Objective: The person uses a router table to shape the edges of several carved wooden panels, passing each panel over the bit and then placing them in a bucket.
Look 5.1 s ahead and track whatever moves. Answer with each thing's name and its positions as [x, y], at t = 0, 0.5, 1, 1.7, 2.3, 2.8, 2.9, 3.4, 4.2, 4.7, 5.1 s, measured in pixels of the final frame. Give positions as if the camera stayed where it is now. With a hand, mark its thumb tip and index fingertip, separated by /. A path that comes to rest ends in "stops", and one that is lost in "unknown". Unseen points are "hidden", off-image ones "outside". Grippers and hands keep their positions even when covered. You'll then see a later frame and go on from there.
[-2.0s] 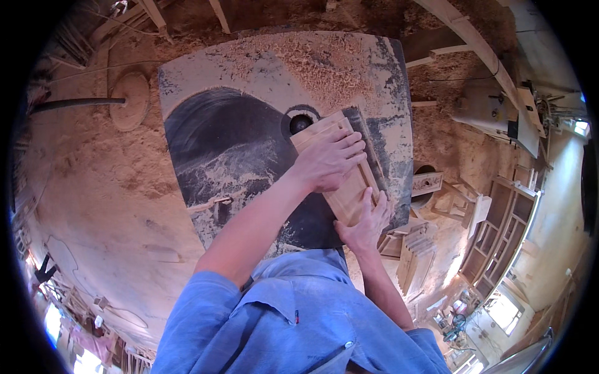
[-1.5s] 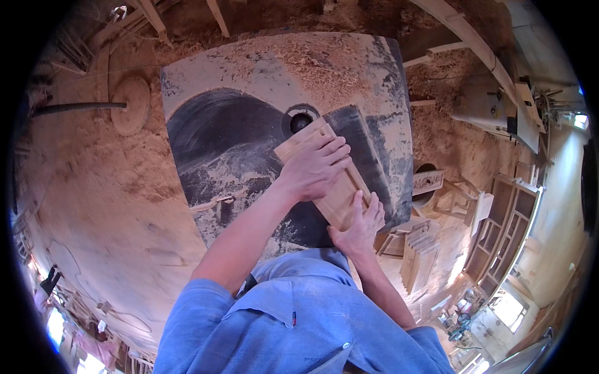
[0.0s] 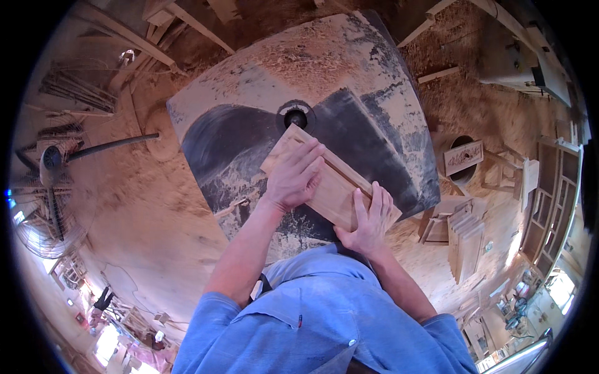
carved wooden panel: [328, 184] [325, 176] [311, 165] [272, 151] [250, 157] [252, 177] [270, 176] [389, 162] [364, 161] [359, 158] [356, 159]
left hand: [317, 173]/[322, 158] [304, 156]/[307, 146] [285, 145]/[287, 132] [243, 145]/[239, 120] [217, 183]/[208, 144] [219, 218]/[211, 182] [242, 224]/[230, 187] [367, 205]/[365, 186] [376, 156]/[383, 139] [370, 150]/[376, 134] [365, 149]/[372, 133]
right hand: [341, 227]/[357, 189] [337, 222]/[351, 187] [328, 208]/[337, 171] [293, 186]/[291, 148] [267, 186]/[256, 151] [268, 197]/[255, 173] [293, 197]/[281, 173] [369, 196]/[406, 170] [365, 218]/[387, 178] [361, 215]/[379, 173] [359, 215]/[376, 173]

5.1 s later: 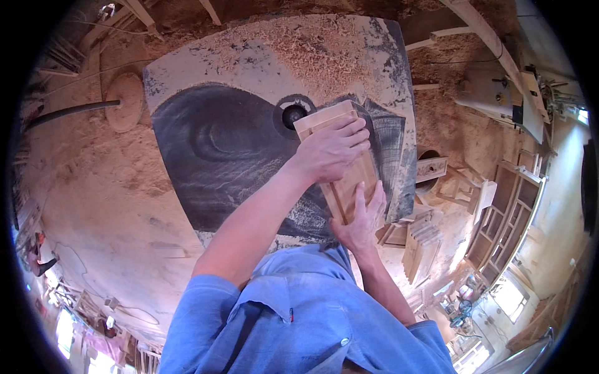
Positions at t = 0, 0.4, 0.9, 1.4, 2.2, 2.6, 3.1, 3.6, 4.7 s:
carved wooden panel: [343, 165] [334, 169] [320, 180] [314, 187] [317, 192] [317, 189] [300, 164] [278, 145] [221, 127]
left hand: [357, 158]/[366, 143] [344, 162]/[353, 145] [328, 168]/[335, 151] [316, 172]/[323, 157] [300, 168]/[308, 162] [295, 164]/[305, 158] [265, 130]/[272, 121] [234, 110]/[238, 101] [161, 110]/[160, 99]
right hand: [335, 219]/[361, 181] [333, 222]/[353, 183] [323, 228]/[340, 191] [316, 232]/[330, 195] [310, 238]/[325, 209] [312, 236]/[326, 208] [304, 211]/[311, 178] [288, 194]/[288, 158] [229, 169]/[223, 130]

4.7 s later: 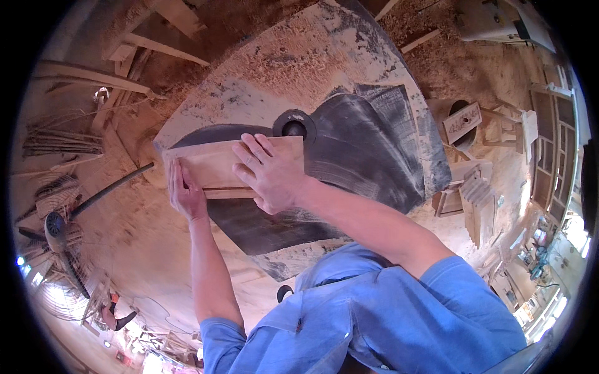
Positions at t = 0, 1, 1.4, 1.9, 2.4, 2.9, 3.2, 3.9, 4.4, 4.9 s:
carved wooden panel: [234, 167] [239, 224] [406, 170] [426, 185] [416, 186] [422, 134] [436, 121] [462, 122] stops
carved wooden panel: [484, 219] [484, 219] [484, 219] [484, 219] [484, 219] [484, 219] [484, 219] [453, 242] [459, 232] [376, 183]
left hand: [182, 171]/[177, 163] [215, 218]/[218, 200] [365, 177]/[362, 145] [397, 193]/[389, 147] [405, 212]/[391, 156] [345, 176]/[348, 160] [340, 179]/[344, 166] [334, 171]/[340, 161] [389, 168]/[400, 163] [386, 223]/[394, 214]
right hand: [257, 198]/[237, 168] [309, 231]/[270, 213] [428, 195]/[403, 170] [434, 212]/[414, 183] [416, 209]/[396, 182] [415, 147]/[414, 140] [424, 136]/[422, 133] [433, 256]/[461, 228] [445, 247]/[471, 221] [375, 203]/[387, 162]

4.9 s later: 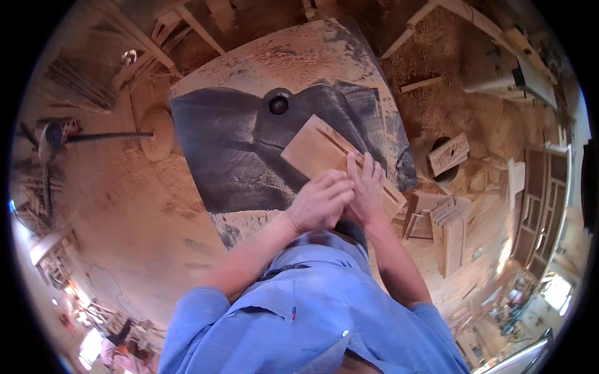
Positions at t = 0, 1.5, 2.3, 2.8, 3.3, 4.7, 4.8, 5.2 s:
carved wooden panel: [341, 169] [330, 139] [312, 153] [307, 161] [305, 165] [301, 154] [299, 152] [288, 143]
left hand: [342, 205]/[351, 193] [339, 133]/[343, 120] [318, 148]/[324, 131] [311, 153]/[316, 138] [307, 154]/[311, 140] [273, 138]/[281, 125] [272, 135]/[278, 123] [261, 127]/[263, 113]
right hand: [339, 196]/[354, 156] [342, 196]/[358, 153] [332, 205]/[342, 163] [324, 211]/[335, 169] [322, 214]/[331, 173] [316, 201]/[330, 164] [316, 199]/[329, 161] [309, 185]/[316, 146]

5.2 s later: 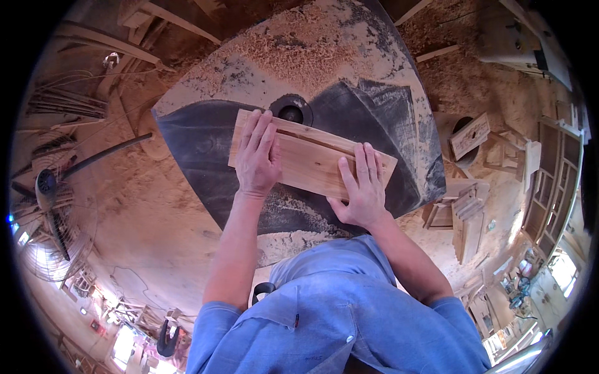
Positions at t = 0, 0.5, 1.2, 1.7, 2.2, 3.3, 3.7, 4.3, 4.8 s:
carved wooden panel: [310, 160] [277, 152] [252, 171] [304, 169] [390, 139] [354, 154] [345, 160] [334, 175] [330, 182]
left hand: [274, 139]/[274, 122] [252, 166]/[239, 128] [219, 213]/[209, 177] [288, 226]/[268, 192] [374, 191]/[379, 174] [371, 148]/[375, 127] [361, 153]/[363, 132] [344, 166]/[344, 146] [333, 171]/[334, 150]
right hand: [334, 198]/[341, 158] [306, 186]/[300, 145] [277, 196]/[254, 160] [333, 204]/[328, 172] [372, 191]/[403, 162] [368, 215]/[380, 176] [366, 219]/[375, 179] [358, 226]/[362, 189] [353, 229]/[355, 196]

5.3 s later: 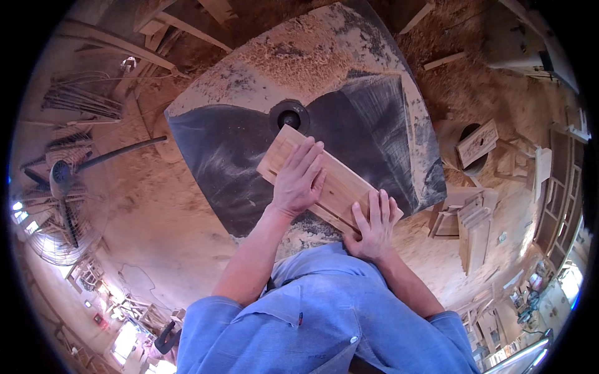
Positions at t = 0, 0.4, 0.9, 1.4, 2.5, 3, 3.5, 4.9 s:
carved wooden panel: [328, 184] [320, 175] [301, 160] [273, 149] [203, 187] [258, 144] [389, 133] [498, 149]
left hand: [321, 170]/[323, 155] [304, 158]/[307, 147] [279, 141]/[277, 128] [246, 135]/[243, 118] [198, 203]/[188, 198] [221, 177]/[237, 158] [335, 221]/[362, 177] [408, 179]/[410, 161]
right hand: [350, 234]/[355, 203] [346, 223]/[348, 191] [331, 209]/[326, 173] [308, 193]/[293, 157] [233, 201]/[224, 163] [288, 209]/[265, 176] [419, 191]/[394, 161] [478, 200]/[491, 191]

